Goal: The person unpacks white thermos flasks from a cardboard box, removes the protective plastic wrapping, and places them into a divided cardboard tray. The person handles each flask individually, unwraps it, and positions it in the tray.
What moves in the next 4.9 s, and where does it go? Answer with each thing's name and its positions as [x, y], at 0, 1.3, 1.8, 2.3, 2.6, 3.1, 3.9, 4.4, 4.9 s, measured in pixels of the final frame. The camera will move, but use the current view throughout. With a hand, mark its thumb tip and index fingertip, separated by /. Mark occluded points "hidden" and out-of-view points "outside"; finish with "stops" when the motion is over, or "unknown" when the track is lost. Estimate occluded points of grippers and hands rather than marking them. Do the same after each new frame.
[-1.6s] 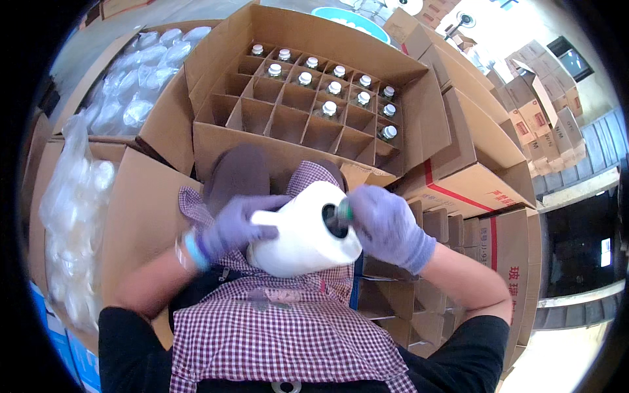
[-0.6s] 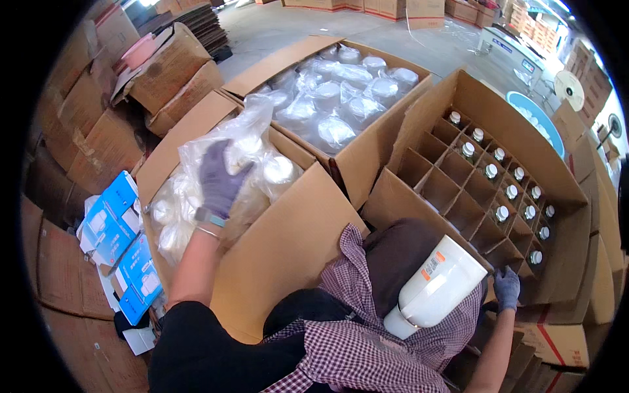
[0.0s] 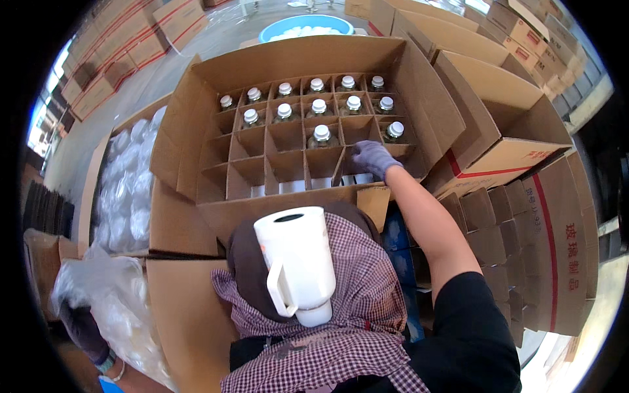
white thermos flask: [298, 261] [298, 261] [298, 261] [298, 261] [298, 261] [298, 261] [501, 259] [521, 269] hidden
green hand tool: hidden [404, 163] [400, 186] stops
clear plastic bag: [93, 290] [145, 244] [208, 118] [202, 150] [222, 141] [279, 210] [500, 267] [518, 259] hidden
left hand: [67, 304]/[67, 285] [121, 270]/[125, 250] [107, 124]/[118, 109] [287, 196]/[225, 155] [211, 175]/[205, 166] [268, 276]/[257, 268] [411, 325]/[421, 310] [215, 205]/[219, 194] [117, 294]/[111, 291]
right hand: [357, 157]/[357, 155] [402, 170]/[412, 169] [289, 196]/[292, 136] [260, 123]/[263, 122] [301, 160]/[305, 152] [345, 271]/[339, 266] [493, 303]/[521, 297] [522, 271]/[536, 271] [504, 244]/[515, 242]

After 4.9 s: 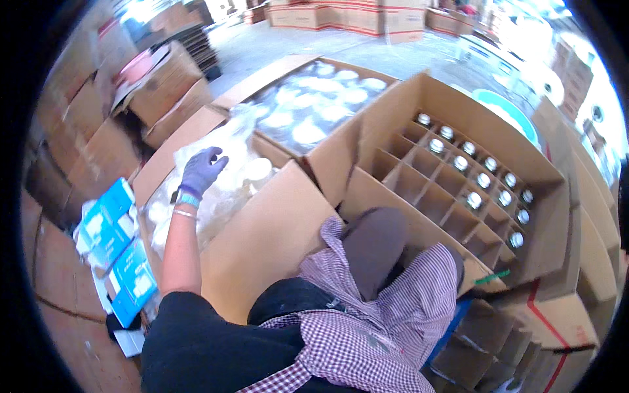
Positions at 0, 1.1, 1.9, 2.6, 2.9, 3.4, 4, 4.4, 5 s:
white thermos flask: [255, 181] [358, 273] [363, 283] [384, 244] [392, 251] [470, 254] [512, 287] [523, 288] [455, 284]
white cup lid: [258, 170] [408, 304] [489, 215] stops
round white flask base with black center: hidden [312, 241] [321, 256] [322, 203] [333, 200] [412, 198] [424, 208] stops
silvered glass liner with white stopper: [473, 201] [473, 201] [473, 201] [473, 201] [473, 201] [473, 201] [465, 196] [498, 151] [384, 290]
left hand: [228, 161]/[220, 154] [318, 228]/[326, 221] [329, 256]/[340, 247] [326, 216]/[340, 201] [352, 227]/[350, 204] [429, 196]/[429, 184] [464, 204]/[465, 189] [484, 136]/[490, 116] [379, 294]/[409, 230]
right hand: [515, 373]/[522, 377] [401, 323]/[425, 285] [440, 287]/[441, 276] [429, 296]/[460, 264] [430, 307]/[464, 262] [459, 311]/[485, 297] [504, 325]/[524, 322] [517, 332]/[535, 326] [501, 281]/[506, 255]

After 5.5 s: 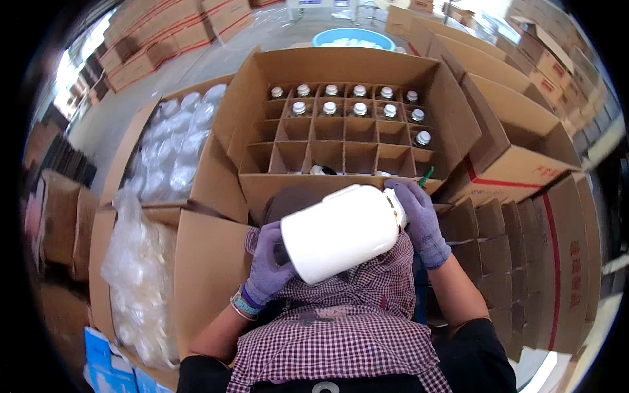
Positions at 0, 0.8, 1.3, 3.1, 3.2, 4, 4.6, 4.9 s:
white thermos flask: [342, 233] [290, 252] [288, 267] [276, 202] [272, 205] [277, 210] [332, 228] [332, 234]
white cup lid: [382, 175] [382, 175] [382, 175] [354, 214] [350, 215] [334, 237] [333, 271] [336, 274]
round white flask base with black center: [322, 171] [322, 171] [322, 171] [322, 171] [322, 171] [322, 171] [318, 176] [300, 145]
silvered glass liner with white stopper: [316, 263] [334, 250] [324, 269] hidden hidden hidden [330, 199] [333, 201]
left hand: [303, 258]/[289, 231] [296, 248]/[288, 211] [296, 264]/[280, 219] [243, 244]/[225, 210] [227, 232]/[218, 205] [287, 225]/[262, 205] [330, 200]/[326, 173] [272, 138]/[301, 134]
right hand: [393, 197]/[387, 187] [325, 297]/[354, 194] [321, 305]/[345, 205] [368, 207]/[363, 188] [370, 212]/[369, 186] [346, 208]/[341, 201] [319, 172]/[321, 170] [319, 158]/[321, 139]

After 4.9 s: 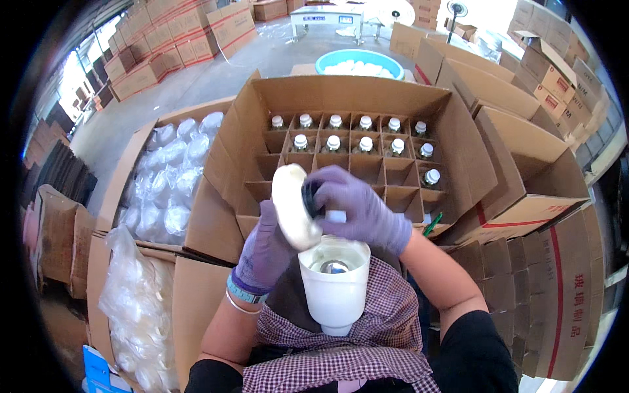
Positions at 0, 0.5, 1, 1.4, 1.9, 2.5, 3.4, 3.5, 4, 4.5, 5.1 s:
white thermos flask: [335, 285] [335, 285] [335, 285] [335, 285] [335, 285] [327, 293] [317, 325] [328, 341] [332, 293] [335, 288] [334, 294]
round white flask base with black center: [298, 205] [316, 256] [304, 244] [303, 226] [337, 234] [331, 246] [328, 253] [328, 254] [326, 258] [334, 248] [335, 245]
clear plastic bag: hidden hidden hidden hidden hidden hidden hidden hidden [114, 309] [115, 299] [224, 152]
left hand: [266, 204]/[299, 190] [246, 244]/[311, 201] [350, 291]/[309, 195] [324, 260]/[322, 200] [316, 265]/[319, 236] [297, 258]/[320, 257] [358, 285]/[363, 261] [357, 289]/[366, 278] [299, 329]/[280, 290] [138, 306]/[141, 318] [199, 125]/[235, 100]
right hand: [319, 219]/[321, 198] [325, 252]/[329, 213] [312, 254]/[305, 214] [311, 243]/[310, 193] [364, 217]/[354, 200] [352, 249]/[337, 254] [351, 373]/[311, 365] outside/[290, 386] [373, 268]/[360, 237] [367, 270]/[354, 240] [241, 264]/[267, 178]

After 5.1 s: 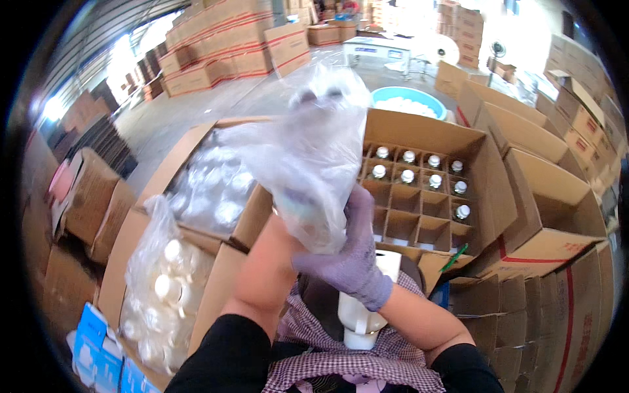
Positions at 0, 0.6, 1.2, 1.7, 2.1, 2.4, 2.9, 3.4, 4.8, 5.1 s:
white thermos flask: [366, 307] [366, 307] [375, 286] [527, 329] [555, 372] [543, 348] [544, 381] hidden hidden hidden
white cup lid: [360, 339] [360, 339] [358, 337] outside outside [551, 347] outside hidden hidden hidden
clear plastic bag: [310, 157] [357, 199] [398, 266] [536, 342] [553, 371] [541, 347] [542, 377] hidden hidden hidden
white thermos flask: hidden hidden hidden hidden hidden hidden hidden hidden [245, 336] [362, 320]
white cup lid: hidden hidden hidden hidden hidden hidden hidden hidden [291, 332] [413, 317]
left hand: [288, 132]/[316, 119] [306, 199]/[318, 191] [360, 308]/[353, 298] [437, 387]/[454, 380] [372, 256]/[376, 249] [330, 240]/[332, 233] [234, 236]/[232, 229] [221, 258]/[222, 249] [228, 342]/[217, 327] [296, 293]/[289, 258]
right hand: [304, 247]/[339, 183] [402, 221]/[405, 214] [374, 352]/[384, 326] [495, 364]/[528, 358] [543, 389]/[554, 392] [541, 349]/[555, 349] unknown

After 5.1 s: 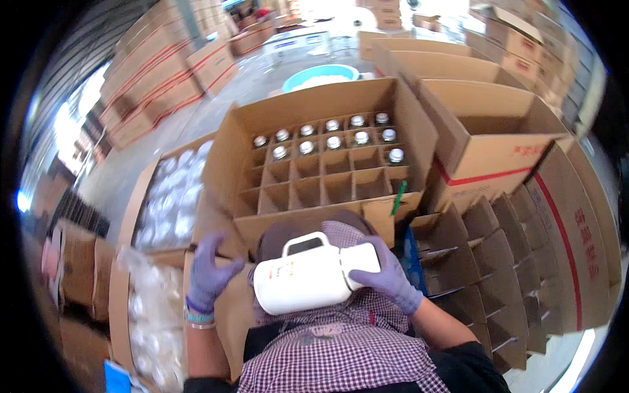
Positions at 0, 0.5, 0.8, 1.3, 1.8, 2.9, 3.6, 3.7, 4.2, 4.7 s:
white thermos flask: [310, 278] [230, 240] [231, 233] [278, 234] [315, 261] [382, 190] [326, 254] [331, 271] [298, 252] [275, 279]
white cup lid: [362, 263] [336, 183] [358, 170] stops
round white flask base with black center: [261, 289] [185, 238] [183, 240] [227, 233] [271, 219] [306, 190] stops
silvered glass liner with white stopper: [260, 141] [260, 141] [260, 141] [260, 141] [260, 141] [257, 143] [270, 291] [286, 299] [290, 288] [295, 274]
left hand: [246, 270]/[233, 242] [194, 255]/[187, 245] [186, 254]/[188, 245] [207, 239]/[231, 227] [249, 220]/[267, 212] [260, 142]/[251, 138] [283, 292]/[267, 234] [266, 305]/[257, 263] [256, 262]/[256, 246] [245, 270]/[260, 250]
right hand: [351, 276]/[357, 243] [335, 202]/[344, 167] [315, 177]/[325, 157] [316, 250]/[317, 196] [339, 309]/[354, 250] [404, 205]/[416, 191] [375, 209]/[358, 196] [367, 224]/[354, 218] [355, 229]/[347, 219] [273, 304]/[290, 229]

